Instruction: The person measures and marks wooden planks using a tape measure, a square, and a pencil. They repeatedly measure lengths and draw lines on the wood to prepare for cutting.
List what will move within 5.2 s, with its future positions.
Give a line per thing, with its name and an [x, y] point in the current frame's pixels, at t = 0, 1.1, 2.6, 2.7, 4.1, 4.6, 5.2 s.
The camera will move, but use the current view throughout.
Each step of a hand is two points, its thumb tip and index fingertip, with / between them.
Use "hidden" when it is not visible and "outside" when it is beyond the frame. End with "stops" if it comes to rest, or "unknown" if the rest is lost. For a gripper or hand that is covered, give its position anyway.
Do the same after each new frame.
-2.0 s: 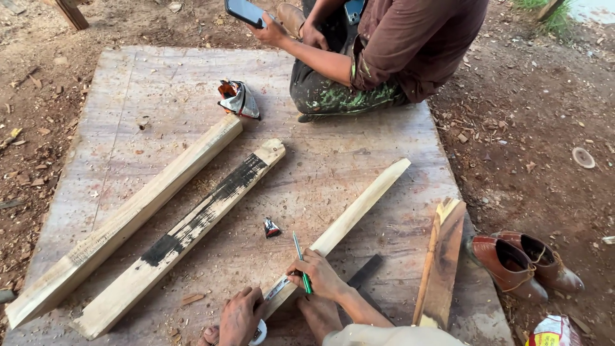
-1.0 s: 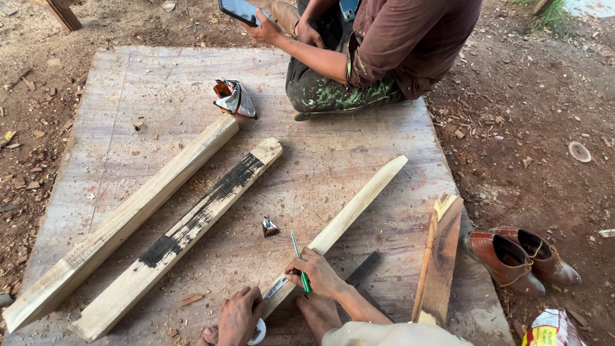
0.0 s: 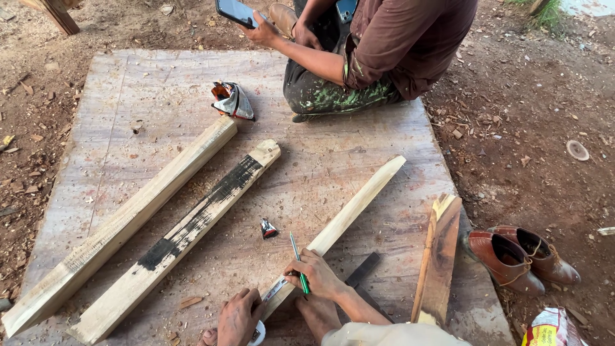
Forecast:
green pen: [299, 263] [299, 261] [324, 259] [321, 261] stops
right hand: [286, 280]/[290, 273] [286, 278]/[290, 271] [304, 273]/[305, 270] [302, 276]/[304, 272] stops

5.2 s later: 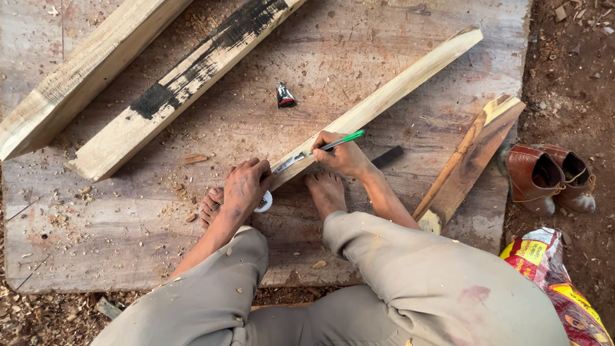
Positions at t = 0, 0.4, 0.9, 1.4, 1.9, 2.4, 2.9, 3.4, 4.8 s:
green pen: [338, 142] [330, 154] [320, 161] [319, 162] [319, 162] [321, 161] [324, 161] [346, 157] [343, 152]
right hand: [313, 154]/[316, 151] [308, 146]/[303, 141] [301, 157]/[303, 148] [301, 155]/[304, 147] [301, 155]/[303, 147] [303, 155]/[305, 148] [302, 153]/[306, 147] [320, 159]/[320, 154] [316, 155]/[320, 152]

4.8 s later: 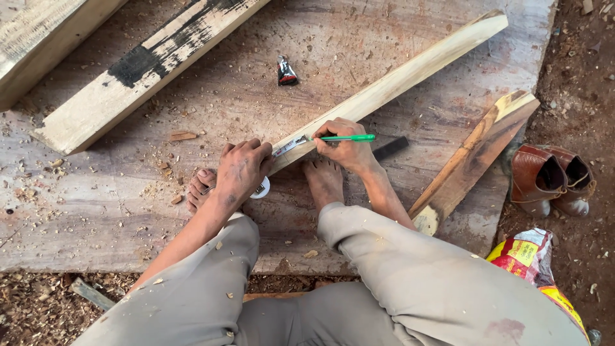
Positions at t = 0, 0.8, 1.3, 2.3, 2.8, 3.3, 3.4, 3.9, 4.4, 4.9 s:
white and blue tape measure: [261, 187] [261, 188] [262, 187] [255, 186] [150, 193] [148, 186] stops
green pen: [344, 138] [323, 164] [325, 162] [369, 175] [368, 196] [345, 188] [324, 185] [330, 196] [346, 186] [308, 173]
dark metal try square: [386, 151] [386, 151] [386, 151] [386, 151] [383, 158] [308, 155] [296, 155] [284, 165] [283, 161] [281, 161]
left hand: [272, 160]/[267, 157] [272, 161]/[266, 159] [274, 161]/[266, 160] [260, 166]/[255, 162] [139, 172]/[134, 165] [259, 189]/[246, 141] [280, 176]/[274, 135] [263, 162]/[263, 124] [266, 161]/[266, 131] [265, 162]/[266, 133]
right hand: [315, 140]/[319, 136] [296, 161]/[300, 155] [295, 160]/[299, 155] [342, 163]/[340, 156] [376, 183]/[386, 172] [322, 179]/[321, 164] [304, 174]/[304, 161] [315, 183]/[318, 175] [327, 164]/[320, 153] [293, 166]/[290, 150]

